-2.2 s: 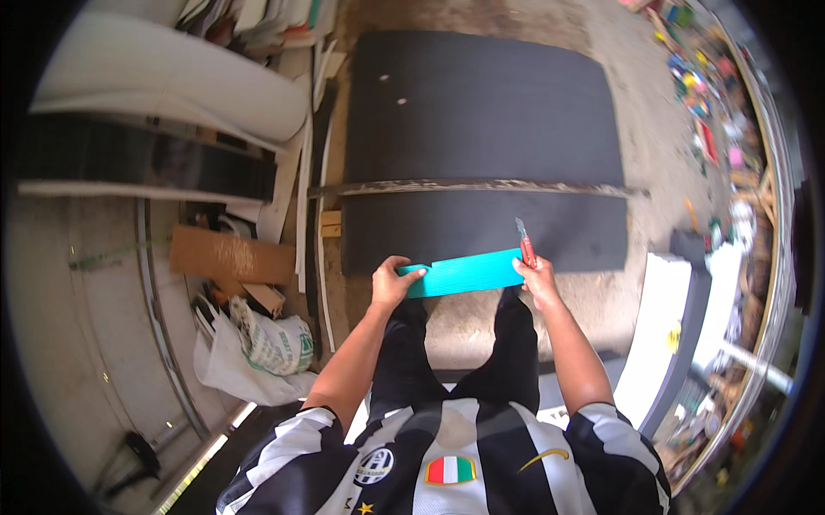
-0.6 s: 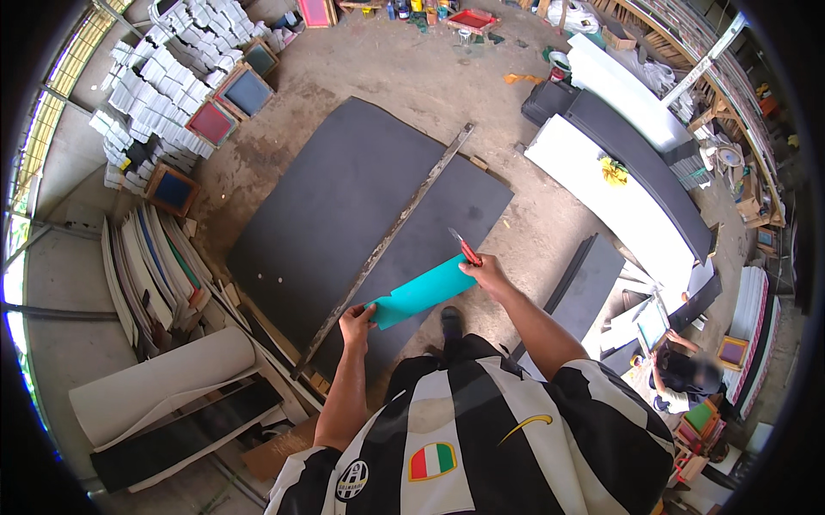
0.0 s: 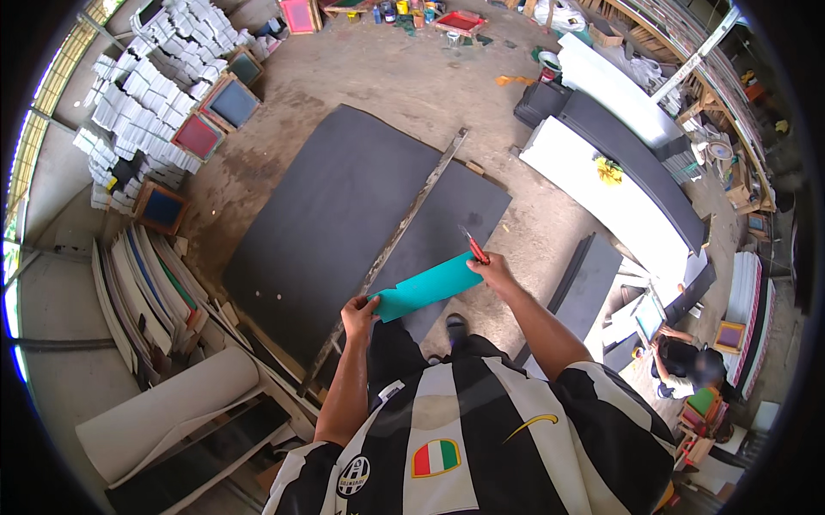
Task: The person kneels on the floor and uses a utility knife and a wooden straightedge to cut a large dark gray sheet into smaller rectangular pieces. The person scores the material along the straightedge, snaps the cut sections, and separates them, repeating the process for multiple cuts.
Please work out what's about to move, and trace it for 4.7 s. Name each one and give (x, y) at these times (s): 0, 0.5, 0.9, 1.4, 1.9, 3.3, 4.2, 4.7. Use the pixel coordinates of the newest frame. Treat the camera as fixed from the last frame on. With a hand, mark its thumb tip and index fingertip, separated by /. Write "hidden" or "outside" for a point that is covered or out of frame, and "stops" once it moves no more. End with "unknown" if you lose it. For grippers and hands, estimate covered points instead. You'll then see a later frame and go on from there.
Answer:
teal rectangular template: (428, 286) (401, 245) (412, 213) (454, 177) (471, 150) (489, 201) stops
red utility knife: (477, 248) (463, 221) (478, 203) (509, 186) (522, 166) (516, 217) stops
left hand: (377, 296)/(372, 296) (350, 243)/(349, 240) (361, 201)/(361, 198) (414, 153)/(412, 152) (436, 127)/(436, 129) (473, 184)/(474, 183) (465, 189)/(482, 183) (464, 188)/(481, 183)
right hand: (468, 262)/(471, 264) (449, 229)/(457, 233) (463, 210)/(470, 216) (497, 187)/(499, 195) (511, 162)/(514, 173) (511, 213)/(512, 220) stops

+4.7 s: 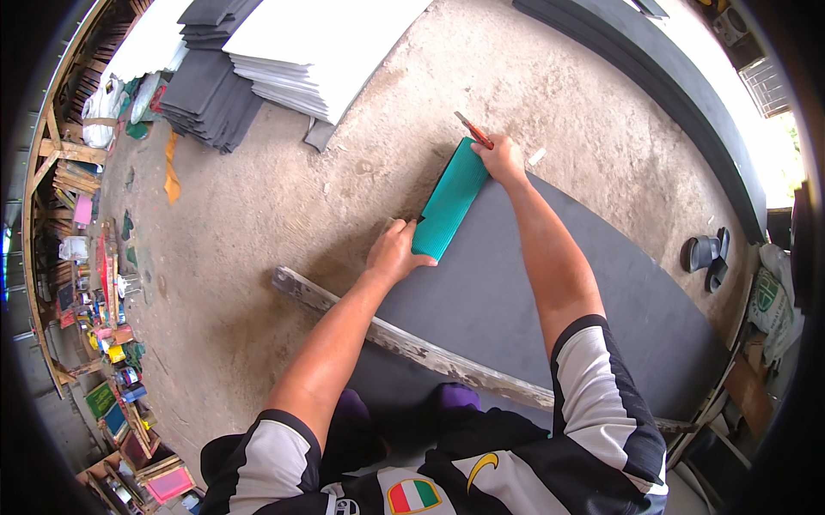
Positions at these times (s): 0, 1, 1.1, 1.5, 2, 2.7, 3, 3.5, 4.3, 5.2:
teal rectangular template: (451, 200) (452, 197) (452, 198) (451, 197) (452, 197) (456, 195) (459, 194) (489, 210) (556, 131) (556, 131)
red utility knife: (478, 135) (504, 145) (504, 181) (426, 265) (420, 260) (428, 260) (478, 263) (512, 224) (545, 185) (606, 346)
left hand: (433, 265)/(411, 222) (428, 242)/(416, 219) (429, 242)/(417, 219) (427, 244)/(420, 216) (429, 244)/(420, 216) (432, 242)/(425, 211) (433, 241)/(426, 204) (469, 266)/(458, 237) (490, 313)/(482, 268) (495, 307)/(491, 267)
right hand: (473, 146)/(484, 146) (498, 158)/(504, 151) (506, 203)/(508, 188) (457, 291)/(430, 266) (449, 282)/(421, 259) (452, 285)/(431, 258) (480, 272)/(483, 256) (493, 234)/(499, 234) (526, 190)/(529, 194) (603, 352)/(606, 350)

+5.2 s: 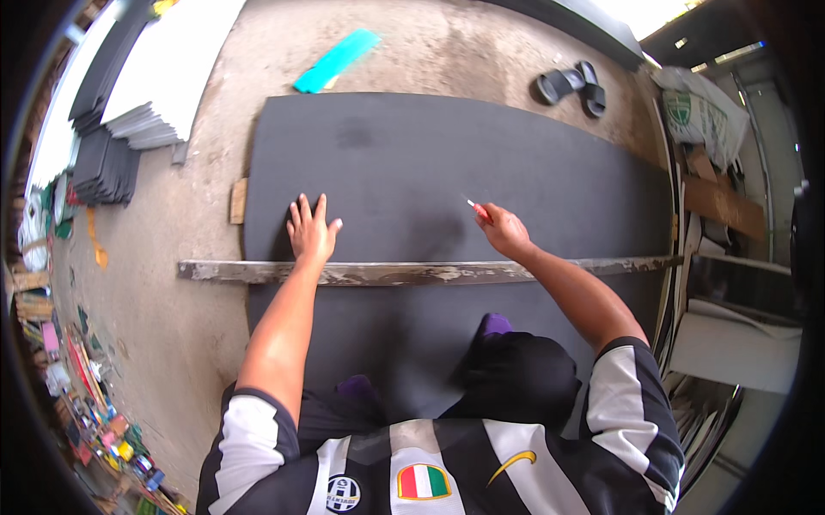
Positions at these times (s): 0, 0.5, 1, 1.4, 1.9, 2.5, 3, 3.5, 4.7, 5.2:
red utility knife: (481, 211) (544, 272) (558, 252) (560, 250) (564, 240) (546, 253) (551, 258) (542, 250) (546, 249) (571, 255)
long worn straightedge: (458, 273) (520, 267) (542, 254) (543, 251) (503, 238) (438, 254) (444, 256) (513, 252) (517, 250) (524, 248)
left hand: (348, 227)/(326, 195) (395, 284)/(395, 255) (383, 257)/(384, 229) (383, 249)/(382, 220) (407, 243)/(404, 215) (382, 266)/(374, 235) (390, 269)/(383, 238) (376, 229)/(361, 214) (375, 226)/(364, 211) (374, 223)/(367, 209)
right hand: (479, 216)/(485, 216) (540, 284)/(550, 254) (556, 264)/(568, 245) (557, 262)/(568, 242) (564, 246)/(570, 226) (547, 266)/(554, 242) (548, 274)/(556, 248) (536, 265)/(550, 235) (538, 267)/(551, 236) (555, 259)/(589, 251)

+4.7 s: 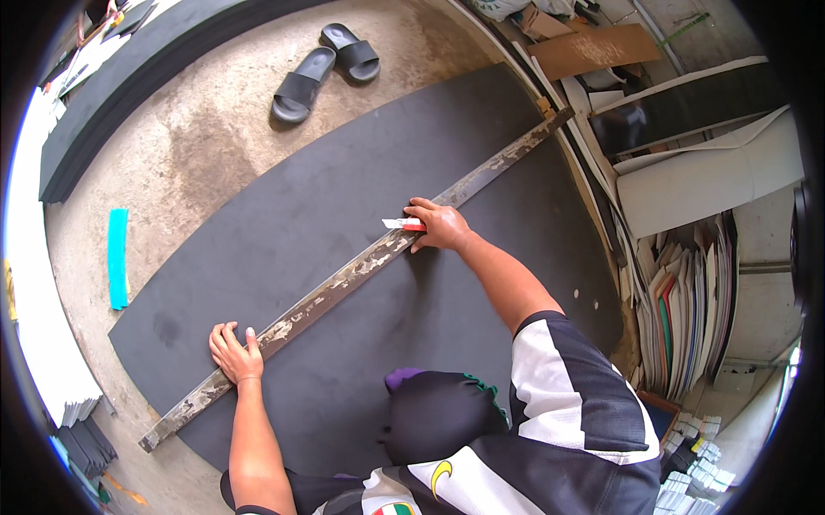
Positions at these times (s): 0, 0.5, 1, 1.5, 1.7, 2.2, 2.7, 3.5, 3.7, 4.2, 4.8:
red utility knife: (411, 225) (443, 208) (451, 203) (447, 201) (449, 205) (451, 204) (451, 204) (310, 276) (308, 270) (307, 266) (310, 257)
long worn straightedge: (374, 259) (379, 252) (383, 248) (382, 241) (379, 240) (378, 240) (380, 236) (280, 332) (287, 332) (257, 345) (246, 350)
left hand: (249, 330)/(231, 326) (246, 329)/(231, 324) (245, 326)/(231, 322) (242, 322)/(233, 323) (247, 329)/(236, 327) (249, 326)/(237, 324) (249, 325)/(238, 322) (265, 312)/(254, 310) (244, 323)/(224, 330) (186, 411)/(189, 431) (168, 430)/(176, 437)
right hand: (415, 248)/(408, 208) (428, 227)/(460, 189) (442, 211)/(456, 187) (439, 209)/(459, 191) (442, 213)/(462, 194) (444, 213)/(463, 195) (446, 210)/(464, 191) (313, 277)/(302, 252) (312, 272)/(300, 249) (310, 269)/(301, 247) (311, 261)/(304, 240)

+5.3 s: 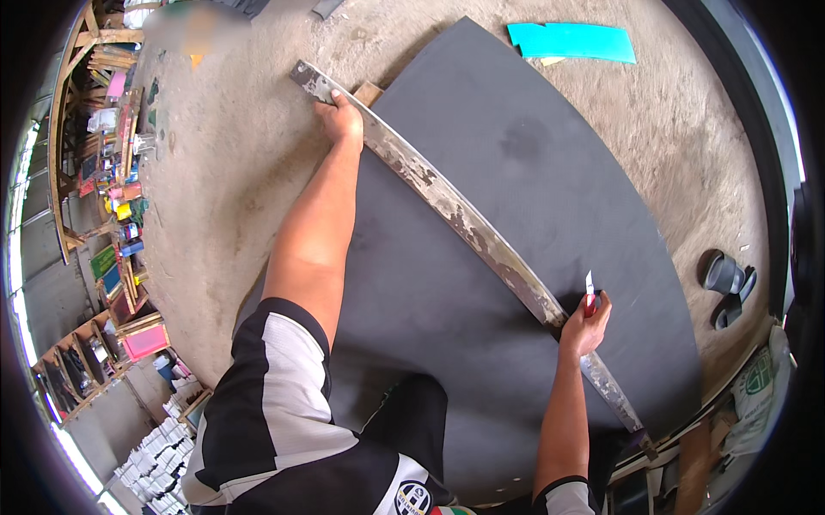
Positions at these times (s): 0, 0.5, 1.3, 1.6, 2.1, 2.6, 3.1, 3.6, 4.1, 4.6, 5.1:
red utility knife: (590, 300) (591, 299) (591, 300) (592, 301) (592, 303) (549, 237) (404, 130) (401, 128) (440, 164) (522, 251) (576, 321)
long worn straightedge: (509, 268) (510, 275) (503, 274) (503, 276) (500, 278) (507, 314) stops
left hand: (334, 92)/(317, 100) (358, 95)/(316, 104) (356, 97)/(322, 105) (356, 98)/(321, 107) (349, 92)/(311, 92) (357, 96)/(335, 87) (368, 103)/(344, 92) (366, 104)/(341, 93) (356, 97)/(334, 87) (342, 89)/(319, 80) (325, 81)/(304, 74)
right hand: (588, 299)/(604, 294) (587, 299)/(603, 293) (588, 300)/(604, 291) (588, 301)/(605, 292) (589, 303)/(606, 293) (549, 253)/(555, 233) (421, 156)/(422, 131) (416, 153)/(418, 135) (462, 198)/(463, 176) (544, 287)/(542, 263) (593, 351)/(593, 328)

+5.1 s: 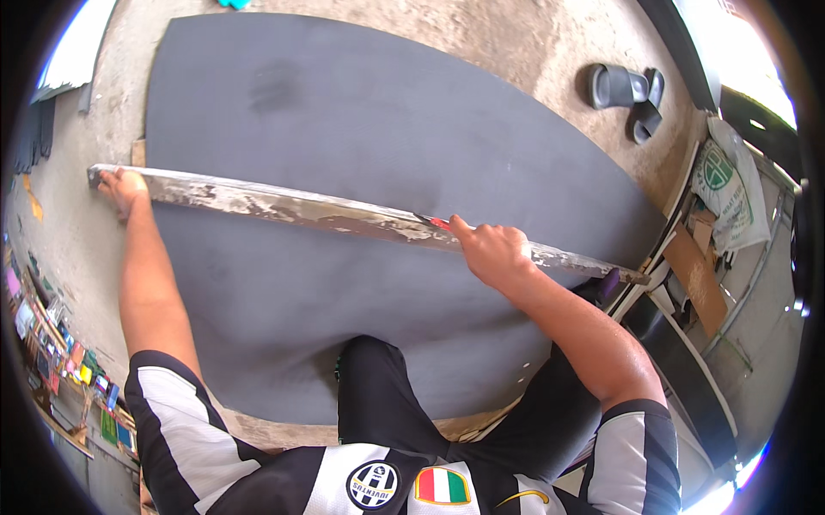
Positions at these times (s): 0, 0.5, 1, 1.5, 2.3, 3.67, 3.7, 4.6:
red utility knife: (440, 224) (526, 244) (536, 242) (513, 240) (515, 245) (619, 275) (620, 275) (642, 260)
left hand: (114, 168)/(100, 174) (103, 169)/(91, 173) (214, 131)/(195, 130) (452, 193)/(441, 164) (452, 204)/(441, 173) (407, 195)/(397, 165) (406, 195)/(396, 164) (423, 197)/(419, 166)
right hand: (477, 245)/(464, 221) (551, 260)/(543, 244) (560, 259)/(553, 247) (524, 265)/(520, 244) (537, 276)/(532, 245) (630, 285)/(625, 274) (631, 285)/(626, 274) (640, 269)/(643, 263)

